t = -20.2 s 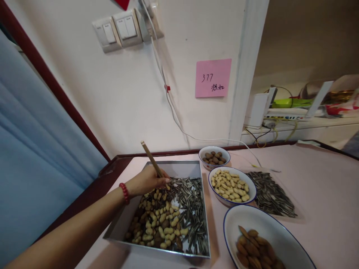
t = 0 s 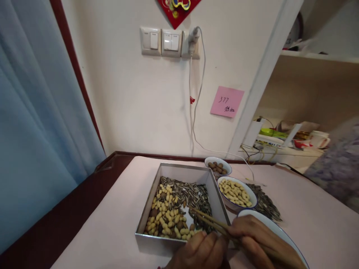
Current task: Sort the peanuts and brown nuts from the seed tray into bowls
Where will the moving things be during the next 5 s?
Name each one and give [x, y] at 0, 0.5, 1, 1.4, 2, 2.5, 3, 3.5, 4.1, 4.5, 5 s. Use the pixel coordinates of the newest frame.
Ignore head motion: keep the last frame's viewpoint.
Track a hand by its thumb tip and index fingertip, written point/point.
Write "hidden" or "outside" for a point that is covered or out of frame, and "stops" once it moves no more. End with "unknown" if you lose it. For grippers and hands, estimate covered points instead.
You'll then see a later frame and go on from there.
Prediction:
pair of wooden chopsticks: hidden [213, 220] [217, 218] [214, 211] [332, 258] [318, 259] [197, 221] [200, 211] [213, 204] [212, 201] outside
brown almond: hidden hidden hidden hidden [218, 195] [238, 209] hidden hidden hidden hidden hidden
left hand: [224, 257]/[226, 241] [224, 261]/[227, 253] [224, 261]/[223, 262] [223, 260]/[223, 260] [225, 267]/[221, 259] [225, 264]/[222, 263] [226, 259]/[230, 250] [220, 255]/[223, 261] [223, 252]/[224, 253] [220, 246]/[222, 253] [226, 251]/[222, 257]

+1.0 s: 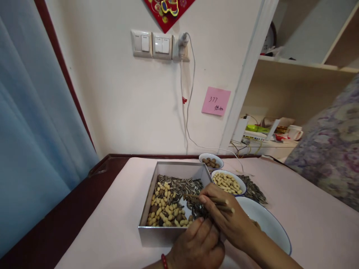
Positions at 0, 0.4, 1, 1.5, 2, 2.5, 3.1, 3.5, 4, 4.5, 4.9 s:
pair of wooden chopsticks: [212, 204] [209, 199] [298, 217] [291, 223] [195, 207] [197, 200] [208, 191] [207, 189] [312, 185] [277, 175] [216, 190]
brown almond: hidden hidden [212, 183] [229, 195] hidden hidden hidden hidden hidden hidden hidden
left hand: [220, 241]/[219, 243] [219, 241]/[219, 241] [221, 245]/[217, 240] [221, 244]/[218, 244] [221, 239]/[224, 232] [217, 237]/[220, 241] [219, 234]/[220, 235] [216, 229]/[218, 236] [221, 233]/[218, 239] [220, 233]/[221, 237] [217, 231]/[219, 237]
right hand: [201, 195]/[203, 207] [199, 192]/[201, 204] [305, 205]/[281, 207] [356, 244]/[327, 235] [186, 201]/[187, 216] [187, 194]/[192, 209] [200, 183]/[204, 201] [194, 183]/[200, 198] [289, 164]/[271, 183] [262, 159]/[246, 169] [200, 183]/[209, 200]

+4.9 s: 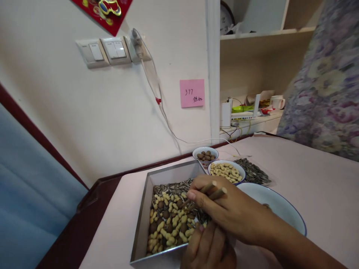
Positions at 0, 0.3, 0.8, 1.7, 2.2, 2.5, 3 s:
pair of wooden chopsticks: [206, 194] [194, 199] [228, 174] [222, 180] [197, 196] [203, 192] [262, 151]
right hand: [187, 191]/[201, 207] [182, 195]/[191, 209] [215, 160]/[216, 182] [206, 172]/[215, 192] [184, 195]/[195, 208] [189, 186]/[201, 203] [245, 140]/[243, 158]

